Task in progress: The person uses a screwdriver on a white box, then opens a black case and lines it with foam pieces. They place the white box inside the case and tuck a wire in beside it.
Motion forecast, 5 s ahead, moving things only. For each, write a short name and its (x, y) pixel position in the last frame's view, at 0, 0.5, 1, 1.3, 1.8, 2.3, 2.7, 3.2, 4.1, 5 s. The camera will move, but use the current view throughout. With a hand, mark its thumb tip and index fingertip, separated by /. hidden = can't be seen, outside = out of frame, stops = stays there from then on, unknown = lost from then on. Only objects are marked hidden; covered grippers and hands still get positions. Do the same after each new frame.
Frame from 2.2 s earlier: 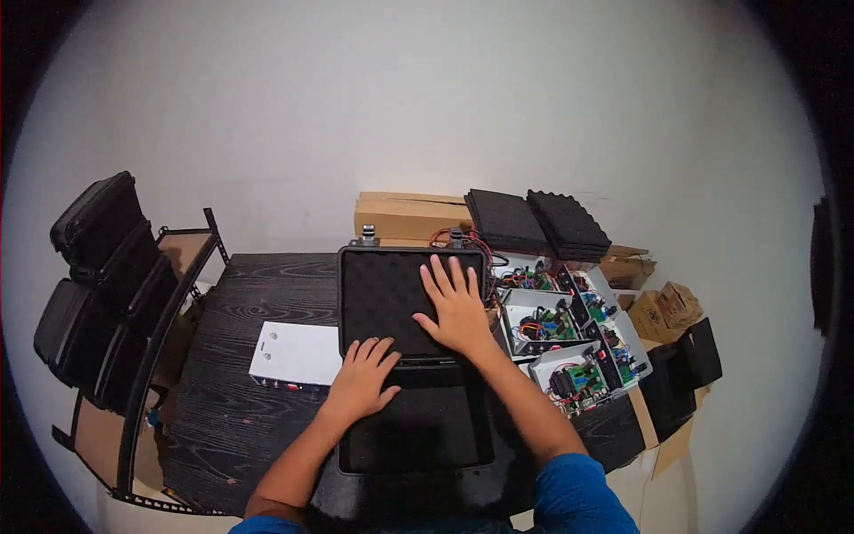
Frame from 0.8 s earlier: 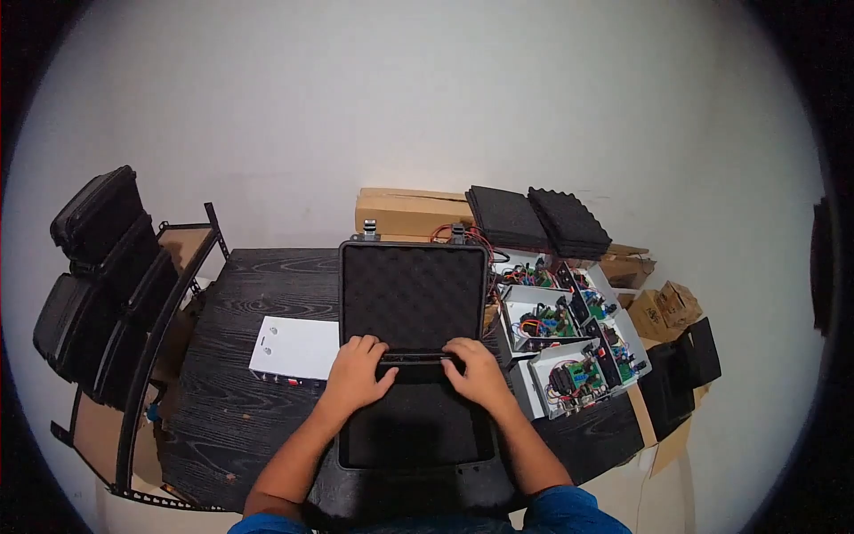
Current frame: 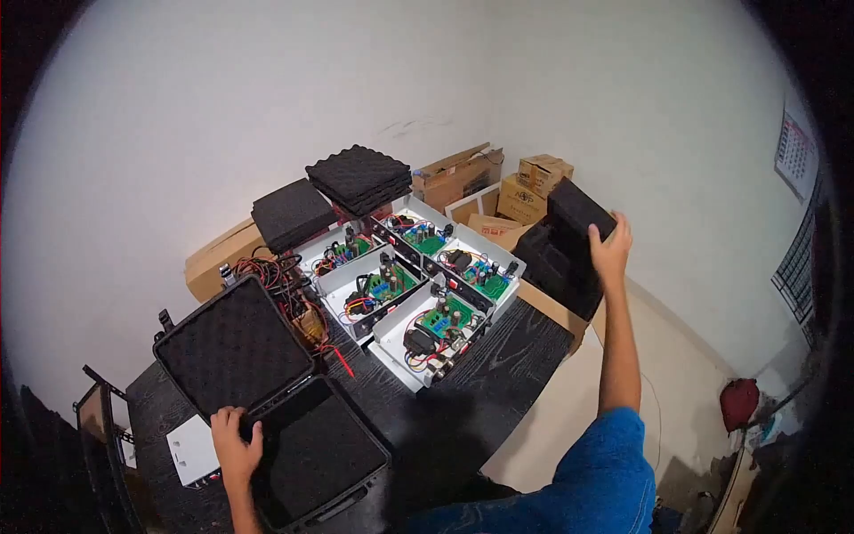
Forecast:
black foam frame insert: (574, 227) (582, 215) (580, 177) (473, 171) (223, 347) (193, 388) (219, 417) (259, 448) (223, 465) (246, 468)
left hand: (256, 428)/(242, 413) (255, 426)/(243, 412) (256, 426)/(243, 412) (255, 428)/(240, 412) (278, 462)/(237, 407) (207, 430)/(179, 400) (213, 467)/(174, 411) (245, 454)/(227, 429) (215, 463)/(179, 420) (247, 462)/(223, 429)
right hand: (593, 228)/(616, 208) (594, 231)/(616, 208) (586, 186)/(617, 161) (515, 189)/(559, 133) (330, 246)/(335, 193) (287, 338)/(288, 317) (316, 369)/(285, 310) (329, 363)/(306, 351) (305, 380)/(284, 357) (318, 403)/(298, 380)

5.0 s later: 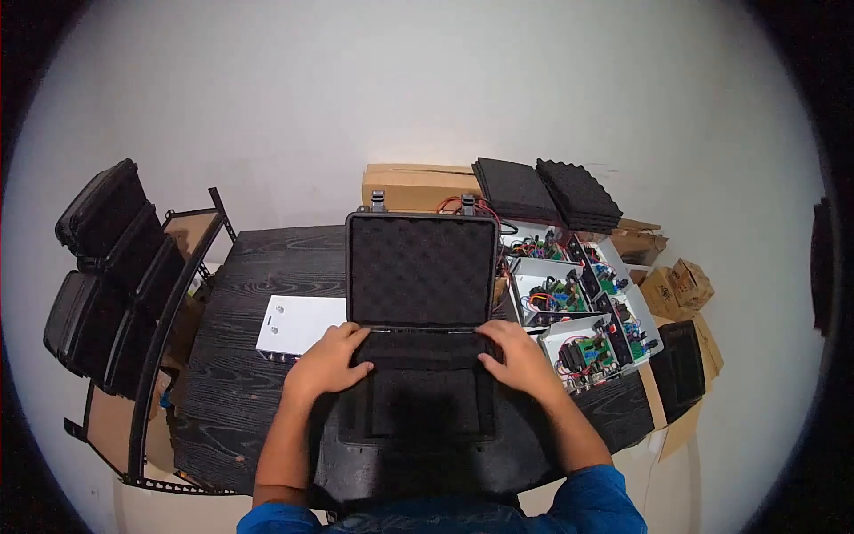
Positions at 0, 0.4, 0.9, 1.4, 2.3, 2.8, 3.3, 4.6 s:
black foam frame insert: (422, 380) (424, 385) (421, 383) (404, 387) (401, 400) (401, 400) (398, 402) (409, 391)
white metal box: (303, 327) (303, 327) (303, 327) (304, 330) (287, 320) (322, 332) (437, 368) (427, 395)
left hand: (372, 370)/(366, 328) (376, 444)/(387, 367) (402, 442)/(407, 369) (431, 465)/(437, 408) (432, 464)/(429, 413) (425, 448)/(423, 405) (371, 398)/(375, 359) (362, 400)/(377, 360)
right hand: (483, 358)/(481, 329) (452, 420)/(457, 366) (452, 406)/(458, 360) (334, 366)/(328, 330) (280, 353)/(263, 292) (337, 397)/(298, 279) (461, 405)/(424, 319) (432, 434)/(397, 375)

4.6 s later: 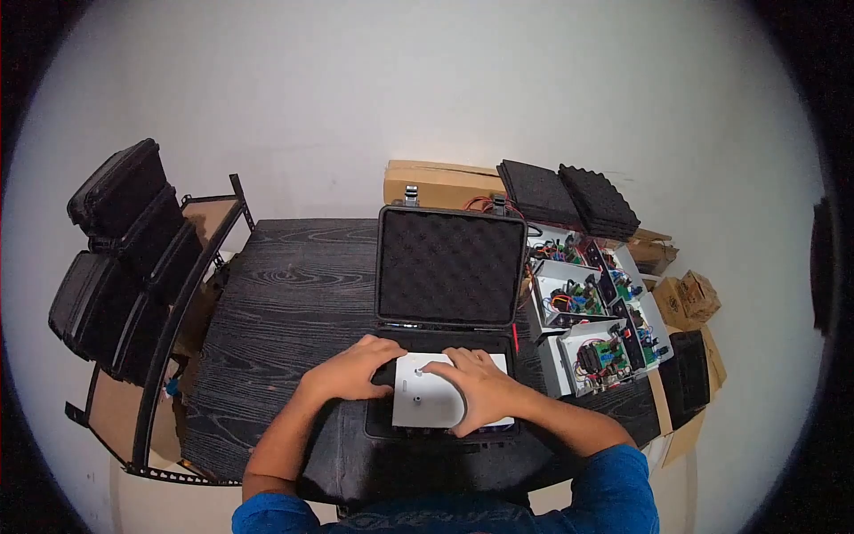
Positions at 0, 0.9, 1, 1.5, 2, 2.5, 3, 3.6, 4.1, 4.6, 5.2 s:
red and black wire: hidden hidden hidden hidden hidden hidden (526, 219) (538, 179) (510, 297) (490, 312) (498, 335)
left hand: (388, 394)/(405, 354) (440, 431)/(474, 367) (440, 434)/(477, 366) (443, 434)/(474, 372) (420, 459)/(438, 371) (415, 453)/(429, 370) (463, 404)/(472, 364) (459, 391)/(462, 367) (475, 369)/(476, 325) (472, 370)/(477, 376) (471, 424)/(480, 425)
right hand: (457, 429)/(426, 370) (503, 445)/(508, 432) (503, 446)/(508, 434) (503, 441)/(503, 416) (499, 420)/(507, 375) (495, 409)/(499, 364) (527, 215)/(534, 207) (554, 181)/(551, 185) (504, 322)/(505, 314) (522, 269)/(528, 264) (507, 278)/(516, 255)

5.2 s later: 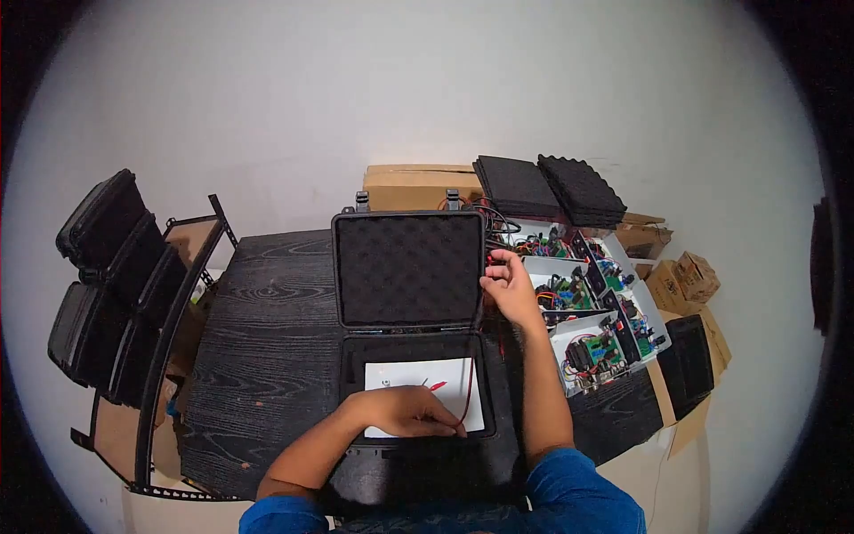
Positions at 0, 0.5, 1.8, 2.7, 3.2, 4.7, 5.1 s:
red and black wire: (474, 340) (496, 328) (485, 339) (497, 354) (425, 335) (416, 321) (396, 353)
left hand: (448, 434)/(458, 435) (450, 425)/(459, 424) (447, 421)/(453, 418) (446, 401)/(447, 411) (398, 353)/(416, 370) (389, 336)/(419, 336) (369, 314)/(393, 311)
right hand: (482, 280)/(491, 255) (536, 257)/(540, 242) (511, 239)/(515, 204) (522, 315)/(528, 317) (451, 328)/(439, 323) (456, 326)/(451, 316) (431, 371)/(422, 365)

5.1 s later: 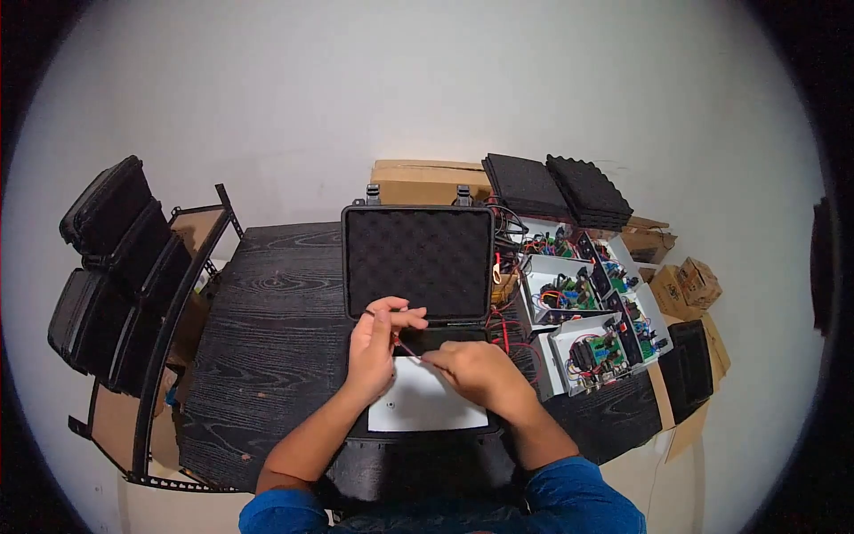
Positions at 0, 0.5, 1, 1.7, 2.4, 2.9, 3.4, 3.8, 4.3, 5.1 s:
red and black wire: (404, 346) (434, 375) (400, 340) (436, 369) (400, 333) (424, 346) (433, 376) (410, 334) (403, 323) (402, 321)
left hand: (379, 306)/(403, 303) (433, 355)/(439, 402) (349, 311)/(382, 319) (432, 360)/(435, 403) (332, 303)/(357, 322) (417, 330)/(433, 357) (425, 378)/(399, 408) (364, 318)/(372, 362) (352, 314)/(356, 364) (364, 317)/(358, 365)
right hand: (439, 365)/(429, 359) (453, 367)/(456, 359) (435, 354)/(430, 351) (448, 359)/(450, 352) (437, 349)/(431, 339) (438, 356)/(438, 352) (452, 360)/(451, 358) (453, 350)/(452, 353) (460, 330)/(452, 321) (463, 326)/(455, 314)

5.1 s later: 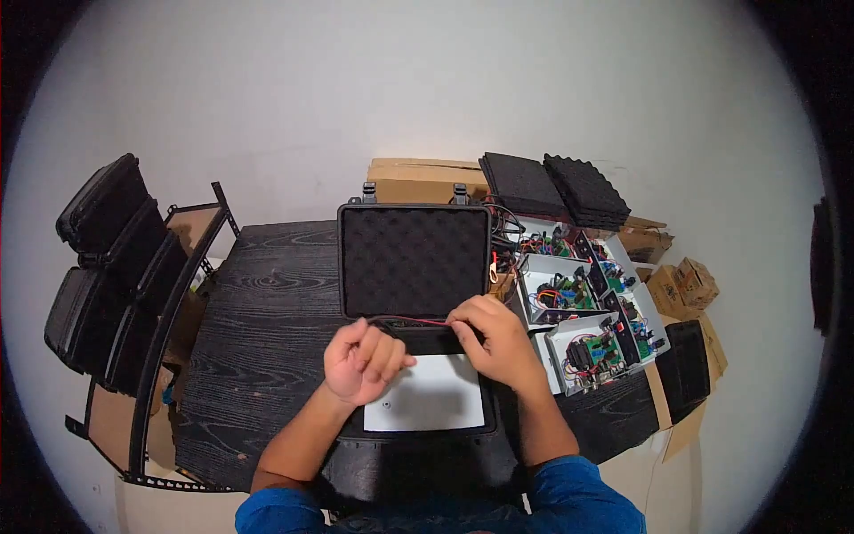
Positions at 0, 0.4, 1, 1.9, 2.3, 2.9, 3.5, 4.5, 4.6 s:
red and black wire: (398, 320) (426, 358) (386, 338) (430, 373) (411, 361) (382, 331) (418, 357) stops
left hand: (359, 316)/(353, 365) (416, 345)/(400, 394) (367, 318)/(394, 347) (433, 362)/(435, 399) (392, 344)/(411, 390) (347, 301)/(378, 292) (412, 330)/(437, 356) (421, 342)/(432, 374) (418, 340)/(430, 370)
right hand: (459, 326)/(451, 314) (445, 359)/(437, 350) (446, 339)/(437, 332) (457, 347)/(455, 340) (446, 348)/(441, 352) (418, 375)/(405, 370) (419, 370)/(426, 355) (423, 365)/(412, 349) (424, 362)/(415, 345)

